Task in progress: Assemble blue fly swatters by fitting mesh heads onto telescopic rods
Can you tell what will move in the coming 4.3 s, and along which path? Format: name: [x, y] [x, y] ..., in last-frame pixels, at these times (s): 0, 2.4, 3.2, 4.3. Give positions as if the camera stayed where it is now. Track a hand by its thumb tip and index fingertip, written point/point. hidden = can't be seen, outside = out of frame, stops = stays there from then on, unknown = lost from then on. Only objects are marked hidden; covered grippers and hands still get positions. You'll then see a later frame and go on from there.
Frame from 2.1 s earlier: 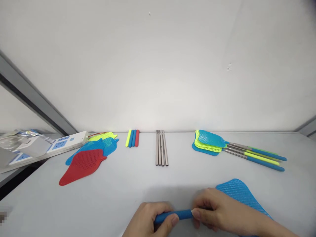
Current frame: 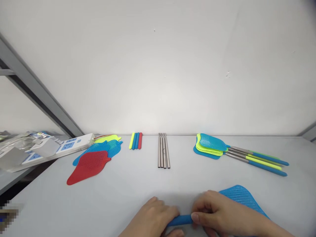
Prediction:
blue fly swatter with telescopic rod and blue grip: [218, 213] [126, 197] [140, 206] [172, 183]
left hand: [181, 231]/[178, 227] [167, 194]/[173, 213] [159, 182]/[173, 209] [179, 169]/[180, 197]
right hand: [195, 217]/[199, 236] [192, 207]/[183, 212] [203, 175]/[201, 187] [190, 178]/[182, 194]

